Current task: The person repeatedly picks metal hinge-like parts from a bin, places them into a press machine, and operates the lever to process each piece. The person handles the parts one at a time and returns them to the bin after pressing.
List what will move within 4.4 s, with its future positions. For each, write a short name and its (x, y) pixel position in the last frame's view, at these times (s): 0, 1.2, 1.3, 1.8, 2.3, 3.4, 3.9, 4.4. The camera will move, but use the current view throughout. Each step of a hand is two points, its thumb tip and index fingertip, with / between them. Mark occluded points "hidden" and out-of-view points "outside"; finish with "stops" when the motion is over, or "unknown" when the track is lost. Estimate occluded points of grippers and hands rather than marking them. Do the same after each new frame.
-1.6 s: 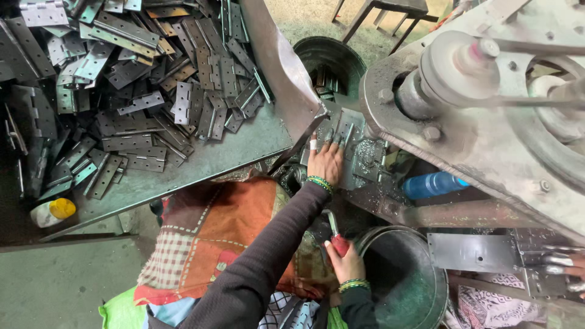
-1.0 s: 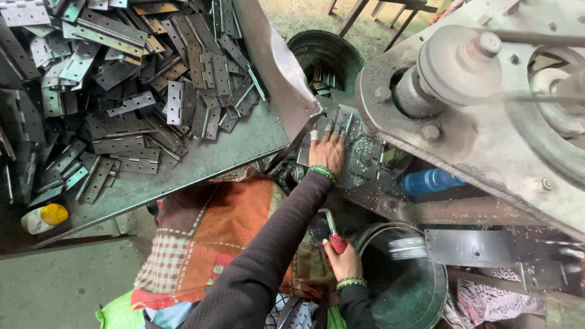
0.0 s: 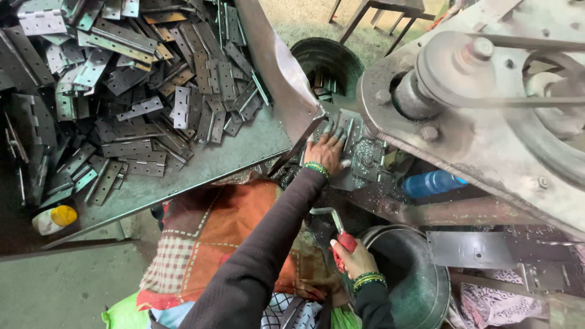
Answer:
steel hinge: (346, 133) (338, 161) (339, 160) (339, 156) (338, 157) (345, 139) stops
left hand: (347, 163)/(343, 135) (350, 185)/(347, 163) (341, 183)/(335, 160) (338, 177)/(338, 157) (335, 177)/(335, 162) (334, 157)/(339, 140) (333, 163)/(337, 149) (336, 161)/(338, 147)
right hand: (332, 243)/(339, 256) (331, 243)/(332, 251) (334, 242)/(339, 253) (328, 244)/(340, 243) (325, 244)/(337, 242) (331, 243)/(343, 244) (336, 242)/(347, 249) (337, 242)/(351, 250)

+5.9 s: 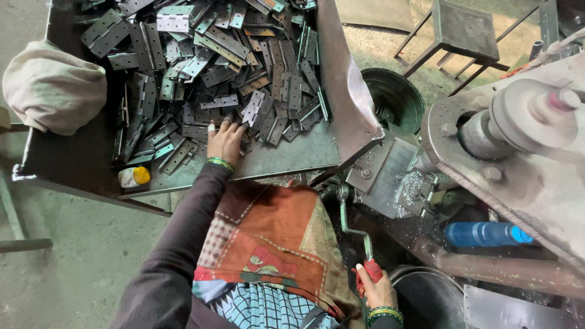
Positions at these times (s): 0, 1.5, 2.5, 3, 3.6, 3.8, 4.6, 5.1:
steel hinge: hidden (384, 197) (392, 198) (378, 199) (398, 197) (384, 194) (378, 176) (390, 187)
left hand: (235, 135)/(245, 122) (382, 205)/(383, 189) (410, 223)/(387, 193) (381, 200)/(376, 187) (383, 194)/(378, 192) (368, 183)/(371, 192) (372, 176)/(368, 174) (375, 204)/(392, 188)

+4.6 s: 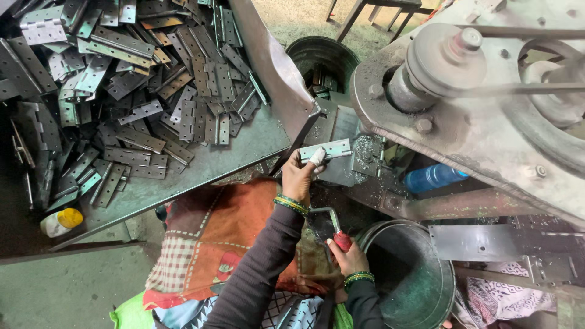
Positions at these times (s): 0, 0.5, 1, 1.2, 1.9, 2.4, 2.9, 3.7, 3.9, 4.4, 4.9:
metal lever with red handle: (340, 238) (340, 237) (346, 234) (347, 233) (340, 239) (349, 233) (351, 227) (337, 239) (340, 237) (348, 233) (346, 234)
steel hinge: (325, 151) (341, 159) (336, 156) (337, 154) (339, 154) (341, 147) (342, 138) (340, 123) (342, 123) (339, 178) (348, 152)
left hand: (320, 153)/(317, 151) (331, 179)/(342, 159) (335, 175)/(332, 158) (335, 178)/(335, 157) (333, 175)/(335, 160) (336, 164)/(338, 155) (333, 159)/(336, 144) (337, 144)/(340, 132) (336, 138)/(345, 122) (329, 195)/(334, 176) (356, 174)/(351, 158)
right hand: (329, 242)/(341, 243) (329, 241)/(343, 242) (337, 238)/(350, 241) (336, 239)/(354, 241) (331, 241)/(347, 238) (339, 238)/(359, 240) (341, 234)/(362, 233) (328, 238)/(347, 231) (330, 240)/(339, 235) (337, 238)/(354, 239) (336, 239)/(353, 241)

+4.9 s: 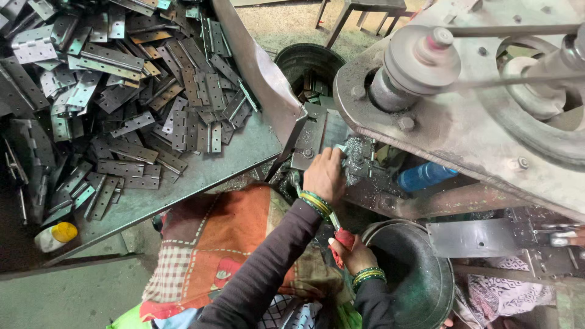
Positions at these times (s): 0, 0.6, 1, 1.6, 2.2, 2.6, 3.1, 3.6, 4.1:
steel hinge: (338, 154) (330, 158) (330, 155) (329, 155) (332, 148) (332, 136) (329, 129) stops
left hand: (347, 175)/(341, 160) (331, 179)/(326, 164) (331, 178)/(328, 159) (322, 177)/(325, 164) (323, 170)/(326, 154) (329, 161)/(328, 149) (329, 155)/(329, 143) (329, 161)/(328, 147) (324, 168)/(328, 153)
right hand: (332, 241)/(350, 242) (335, 237)/(352, 238) (325, 240)/(331, 250) (326, 242)/(336, 240) (326, 243)/(337, 240) (323, 240)/(336, 237) (327, 240)/(341, 237) (334, 241)/(349, 245) (326, 243)/(336, 246)

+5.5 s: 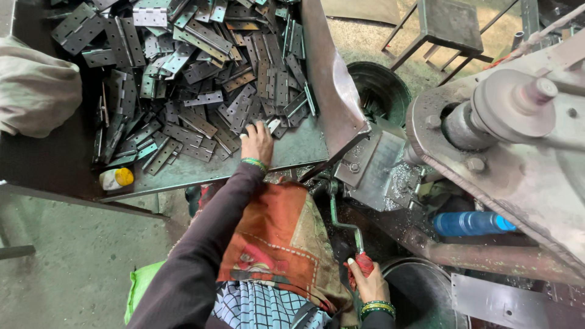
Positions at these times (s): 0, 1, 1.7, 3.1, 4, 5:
steel hinge: (270, 126) (255, 136) (367, 188) (374, 176) (376, 172) (381, 157)
left hand: (264, 138)/(261, 128) (245, 143)/(245, 137) (370, 213)/(378, 193) (367, 194)/(370, 179) (369, 189)/(372, 177) (373, 175)/(379, 161)

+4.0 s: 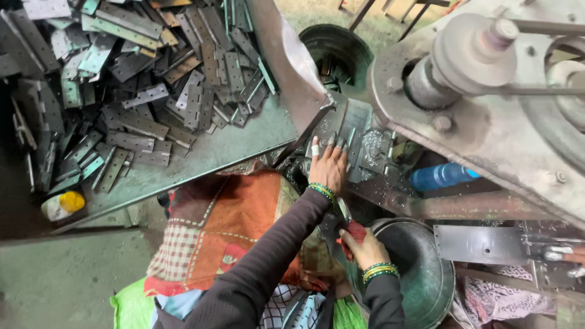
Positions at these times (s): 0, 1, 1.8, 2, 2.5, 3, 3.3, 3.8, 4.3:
steel hinge: (347, 143) (350, 127) (352, 127) (353, 120) (353, 120) (354, 120) (347, 148) (354, 166) (357, 161)
left hand: (343, 163)/(344, 149) (345, 147)/(348, 132) (343, 150)/(346, 136) (345, 141)/(348, 127) (346, 144)/(348, 132) (346, 136)/(350, 124) (347, 177)/(343, 153) (354, 174)/(354, 158) (355, 184)/(353, 165)
right hand: (345, 233)/(359, 236) (332, 233)/(344, 231) (345, 233)/(358, 235) (341, 233)/(354, 236) (343, 234)/(357, 236) (337, 236)/(350, 236) (341, 232)/(357, 236) (339, 232)/(343, 241) (340, 234)/(357, 238)

